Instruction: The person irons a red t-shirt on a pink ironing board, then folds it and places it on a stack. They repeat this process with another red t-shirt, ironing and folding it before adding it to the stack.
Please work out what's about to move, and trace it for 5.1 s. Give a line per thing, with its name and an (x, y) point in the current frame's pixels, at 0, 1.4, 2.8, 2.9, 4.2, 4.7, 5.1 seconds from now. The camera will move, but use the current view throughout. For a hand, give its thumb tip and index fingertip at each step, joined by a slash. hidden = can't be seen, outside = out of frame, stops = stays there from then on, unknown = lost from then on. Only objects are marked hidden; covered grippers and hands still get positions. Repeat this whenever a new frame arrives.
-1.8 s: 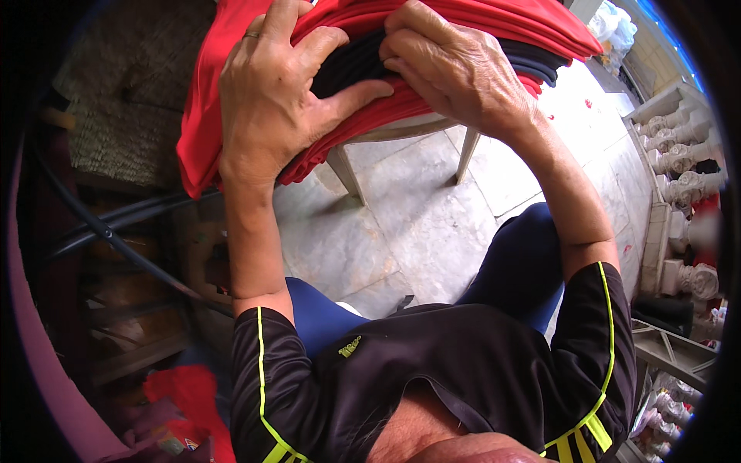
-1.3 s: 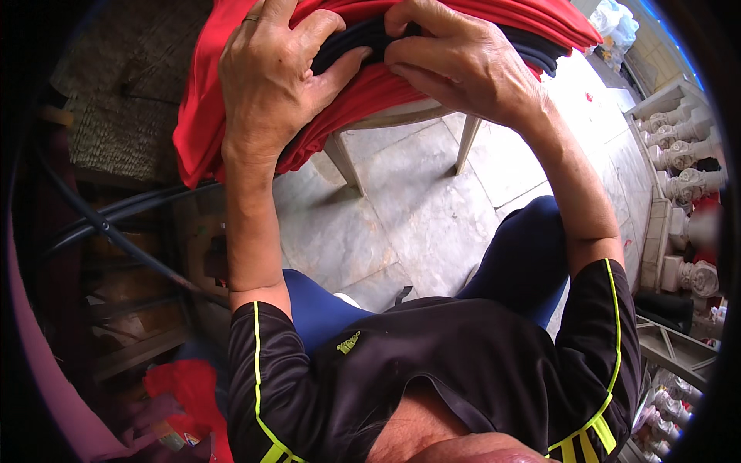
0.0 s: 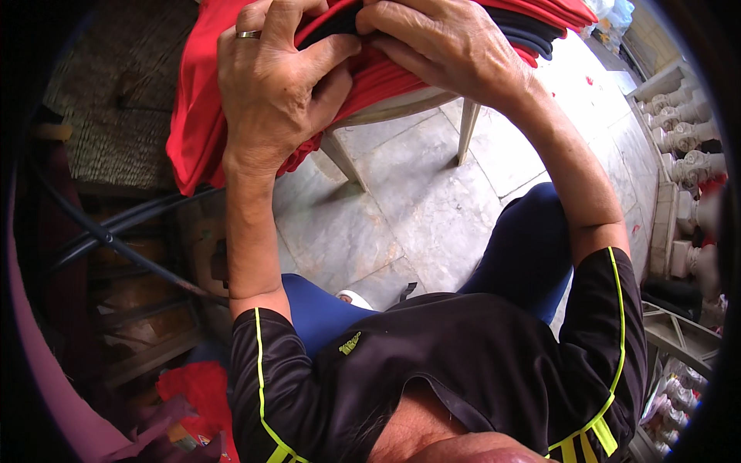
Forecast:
stack of red and navy t-shirts: (353, 21) (367, 32) (365, 22) (365, 22) (368, 29) (371, 35) (372, 39)
left hand: (346, 63)/(350, 44) (349, 59)/(348, 42) (346, 53)/(353, 38) (346, 53)/(353, 37) (356, 57)/(348, 39) (364, 63)/(352, 40) (358, 60)/(349, 39)
right hand: (385, 43)/(381, 29) (403, 60)/(411, 57) (405, 66)/(410, 58) (406, 66)/(411, 58) (406, 76)/(408, 70) (410, 60)/(412, 56) (408, 63)/(408, 56)

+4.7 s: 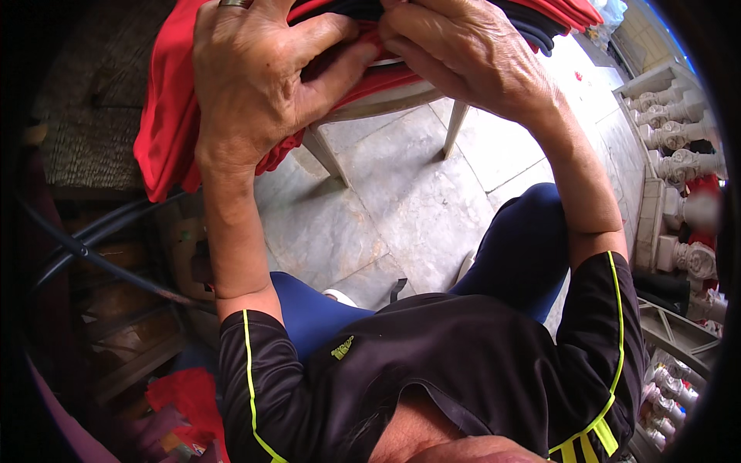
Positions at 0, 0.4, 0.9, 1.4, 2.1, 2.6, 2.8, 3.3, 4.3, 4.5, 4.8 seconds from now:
stack of red and navy t-shirts: (366, 21) (365, 25) (369, 27) (372, 27) (370, 28) (361, 31) (363, 32) (364, 36) (369, 44) (358, 33) (357, 24)
right hand: (409, 50)/(412, 46) (406, 54)/(408, 46) (409, 64)/(427, 61) (413, 53)/(413, 51) (408, 65)/(424, 58) (404, 77)/(416, 69) (407, 83)/(423, 72) (407, 79)/(430, 69) (406, 67)/(420, 60) (407, 62)/(422, 57) (410, 77)/(416, 72)

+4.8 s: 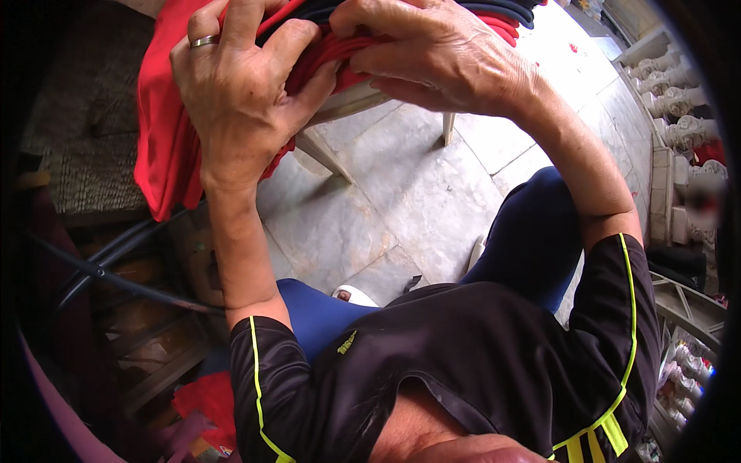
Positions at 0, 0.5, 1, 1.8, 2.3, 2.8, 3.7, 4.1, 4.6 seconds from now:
stack of red and navy t-shirts: (324, 25) (334, 24) (342, 17) outside outside (251, 420) stops
left hand: (324, 62)/(313, 31) (322, 61)/(308, 33) (325, 42)/outside (398, 119)/(331, 13) (325, 294)/(289, 224) unknown
right hand: (377, 71)/(381, 65) (381, 75)/(379, 62) (387, 106)/(370, 77) outside (408, 45)/(399, 6) (408, 65)/(391, 16) unknown

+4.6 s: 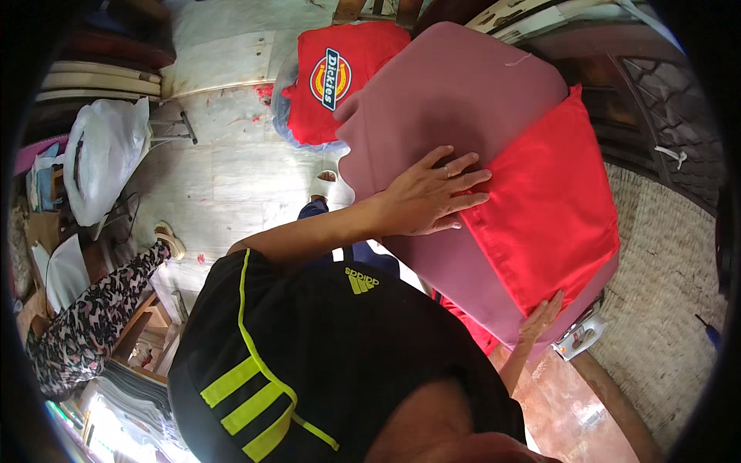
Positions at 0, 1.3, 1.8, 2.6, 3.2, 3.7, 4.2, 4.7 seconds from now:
stack of red Dickies t-shirts: (336, 75) (333, 69) (326, 66) stops
left hand: (460, 224)/(485, 196) (309, 117)/(303, 114) (316, 115)/(314, 112) (313, 113)/(312, 109) (303, 113)/(301, 110) (313, 110)/(311, 107) (308, 113)/(304, 113) (312, 110)/(311, 107)
right hand: (545, 298)/(563, 289) (313, 96)/(314, 96) (314, 93)/(318, 90) (311, 99)/(313, 95) (318, 96)/(321, 95) stops

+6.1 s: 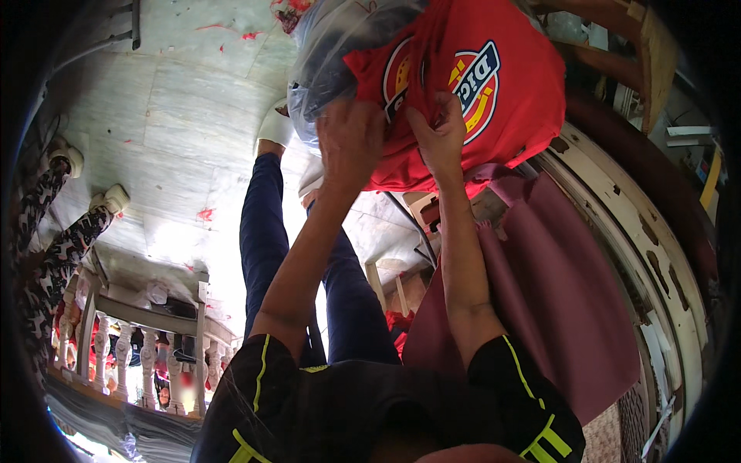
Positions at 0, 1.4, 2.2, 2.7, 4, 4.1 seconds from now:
left hand: (381, 117)/(372, 106) (381, 120)/(373, 115) (363, 86)/(366, 67) (389, 112)/(379, 92) (431, 170)/(437, 136) (432, 171)/(438, 137)
right hand: (407, 107)/(429, 95) (416, 118)/(434, 97) (415, 118)/(434, 98) (429, 127)/(445, 99) (448, 135)/(463, 109) (446, 133)/(463, 108)

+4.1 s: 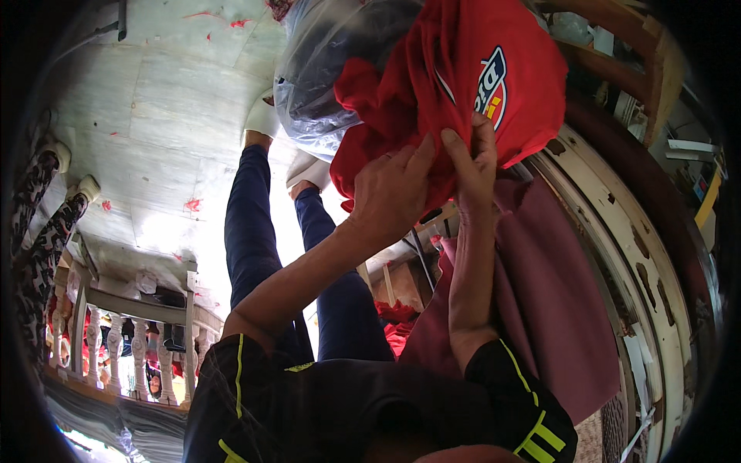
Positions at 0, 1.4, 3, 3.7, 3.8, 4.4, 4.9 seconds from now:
stack of red Dickies t-shirts: (475, 93) (487, 94) (478, 132) (478, 132) (478, 132) (478, 132) hidden
red t-shirt with small patch: hidden hidden (516, 391) (516, 391) (516, 391) (516, 391) (514, 371)
left hand: (423, 175)/(431, 140) (436, 197)/(444, 141) (232, 153)/(231, 126) (334, 357)/(343, 341) (342, 379)/(352, 363) (500, 432)/(509, 427) (578, 351)/(600, 342)
right hand: (440, 136)/(459, 109) (477, 163)/(507, 108) (287, 281)/(302, 245) (310, 451)/(313, 446) (312, 457)/(315, 452) (377, 452)/(388, 450) (470, 384)/(473, 384)

